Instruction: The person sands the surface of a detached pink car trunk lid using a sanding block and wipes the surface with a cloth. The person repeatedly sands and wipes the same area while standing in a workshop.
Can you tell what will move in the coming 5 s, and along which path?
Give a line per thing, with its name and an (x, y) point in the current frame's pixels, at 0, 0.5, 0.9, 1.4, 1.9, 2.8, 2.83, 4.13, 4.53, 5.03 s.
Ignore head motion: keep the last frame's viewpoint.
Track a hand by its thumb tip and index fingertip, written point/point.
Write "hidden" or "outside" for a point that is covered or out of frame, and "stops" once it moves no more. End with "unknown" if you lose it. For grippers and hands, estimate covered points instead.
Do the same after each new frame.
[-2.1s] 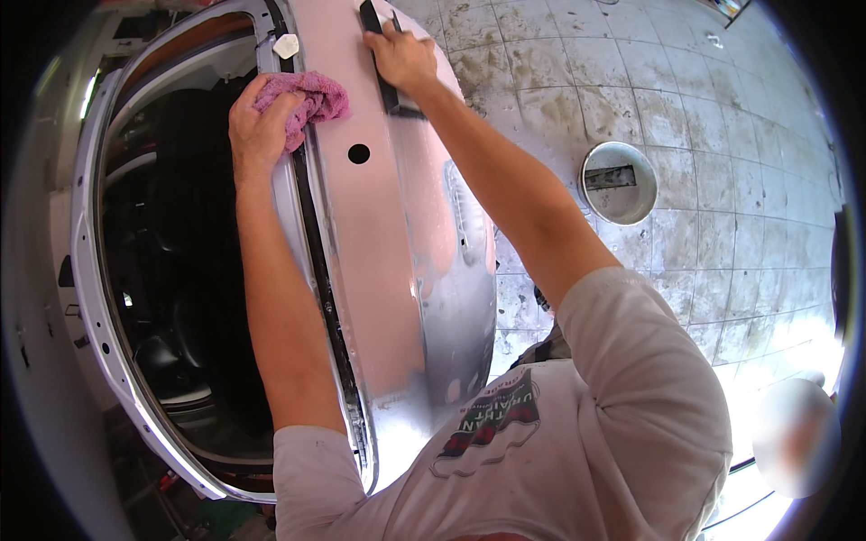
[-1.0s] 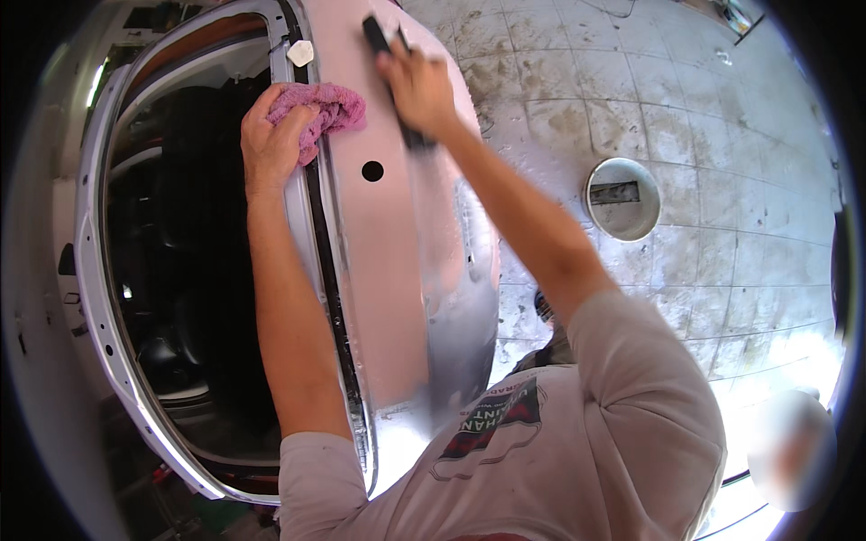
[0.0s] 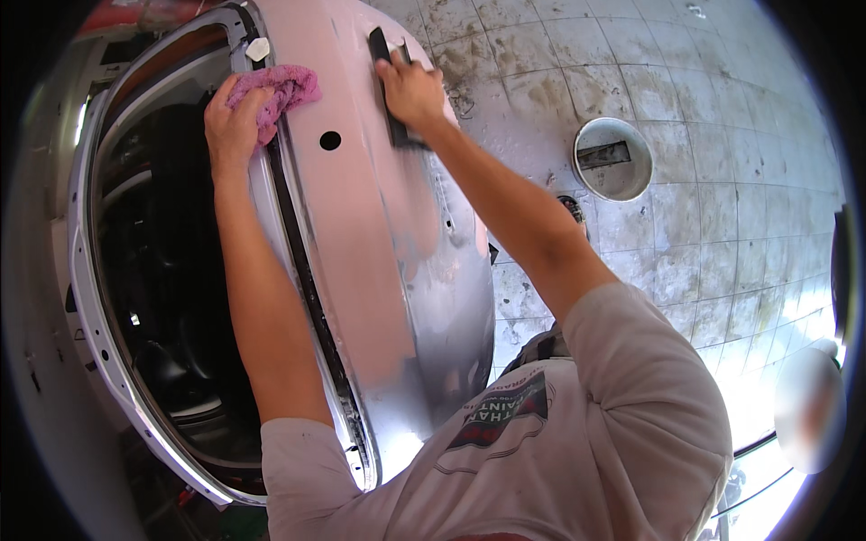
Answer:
black sanding block: (399, 88) (414, 126) (416, 141) (421, 141) (418, 130) (404, 141) (409, 158) (415, 131) (431, 192) (414, 156)
pink cloth: (273, 93) (268, 91) (265, 93) (266, 89) (263, 93) (277, 88) (276, 96) (286, 83) (291, 87) (276, 102)
left hand: (266, 86)/(260, 78) (264, 80)/(255, 70) (260, 84)/(252, 76) (259, 82)/(251, 74) (257, 87)/(248, 77) (268, 88)/(255, 74) (265, 93)/(251, 77) (274, 78)/(281, 74) (279, 86)/(273, 74) (265, 99)/(259, 88)
right hand: (380, 80)/(388, 77) (397, 116)/(402, 105) (399, 139)/(402, 119) (408, 141)/(414, 123) (406, 120)/(411, 110) (395, 152)/(398, 129) (395, 163)/(397, 137) (388, 101)/(392, 117) (411, 165)/(416, 153) (391, 131)/(394, 117)

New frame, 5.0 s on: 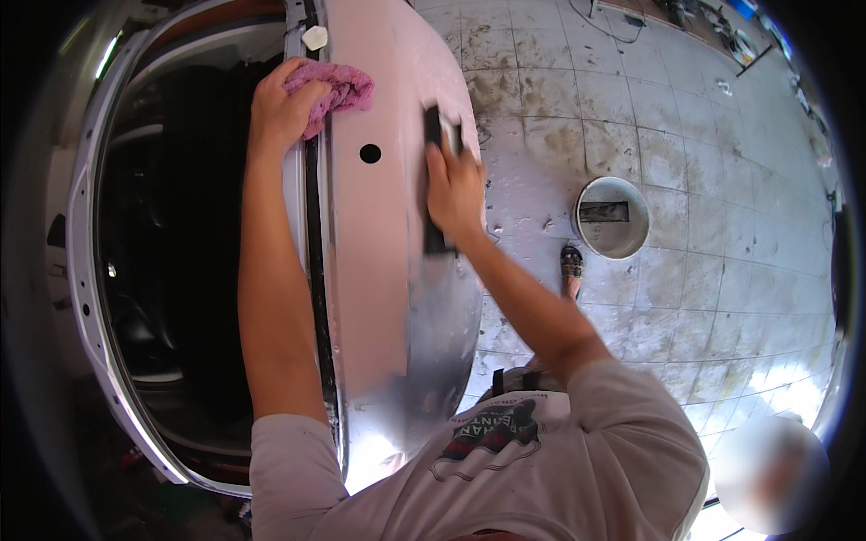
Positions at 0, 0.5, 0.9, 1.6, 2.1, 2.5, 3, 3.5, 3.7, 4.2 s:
black sanding block: (442, 179) (430, 155) (396, 169) (463, 110) (473, 155) (478, 189) (477, 192) (464, 131) (467, 158) (458, 123)
pink cloth: (329, 91) (320, 98) (307, 107) (299, 97) (283, 80) (275, 74) (271, 78) (262, 109) (256, 132) (273, 135)
left hand: (320, 85)/(315, 71) (315, 90)/(310, 75) (303, 98)/(298, 85) (291, 92)/(288, 76) (275, 74)/(278, 62) (265, 68)/(270, 56) (261, 71)/(263, 58) (259, 94)/(259, 81) (250, 124)/(243, 110) (269, 135)/(258, 118)
right hand: (428, 150)/(433, 136) (414, 125)/(423, 110) (373, 140)/(398, 110) (448, 99)/(453, 86) (463, 149)/(468, 128) (471, 183)/(474, 161) (469, 187)/(474, 162) (459, 124)/(462, 105) (458, 160)/(461, 138) (448, 119)/(450, 103)

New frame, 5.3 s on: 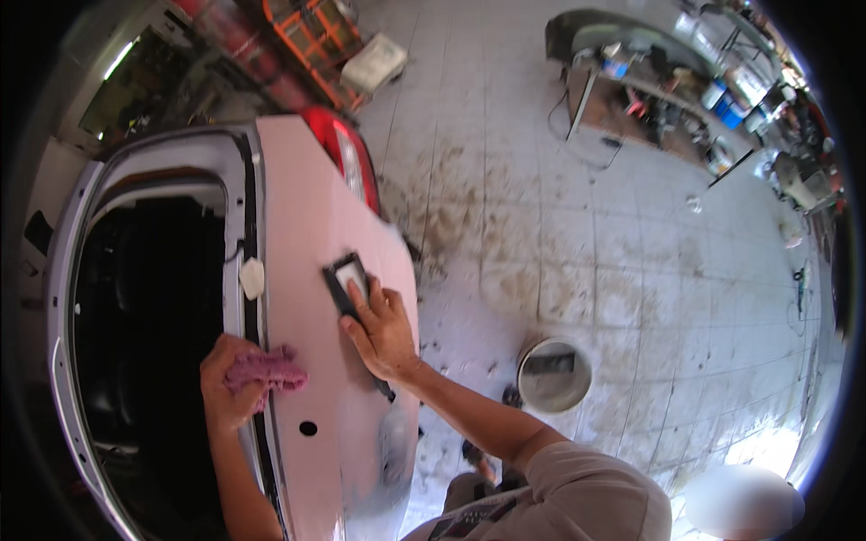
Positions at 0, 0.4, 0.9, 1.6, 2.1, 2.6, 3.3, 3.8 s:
black sanding block: (363, 321) (378, 297) (398, 340) (412, 313) (410, 400) (408, 450) (417, 371) (420, 330)
pink cloth: (265, 372) (274, 360) (260, 371) (249, 359) (229, 330) (221, 294) (233, 302) (230, 301)
left hand: (257, 380)/(254, 353) (266, 370)/(261, 345) (252, 377)/(251, 345) (240, 365)/(231, 332) (219, 324)/(221, 297) (217, 289)/(224, 260) (233, 302)/(244, 273) (225, 293)/(233, 266)
right hand: (345, 301)/(355, 265) (363, 289)/(372, 257) (390, 330)/(398, 301) (407, 298)/(413, 275) (410, 386)/(419, 361) (406, 439)/(414, 415) (412, 368)/(420, 343) (421, 312)/(424, 295)

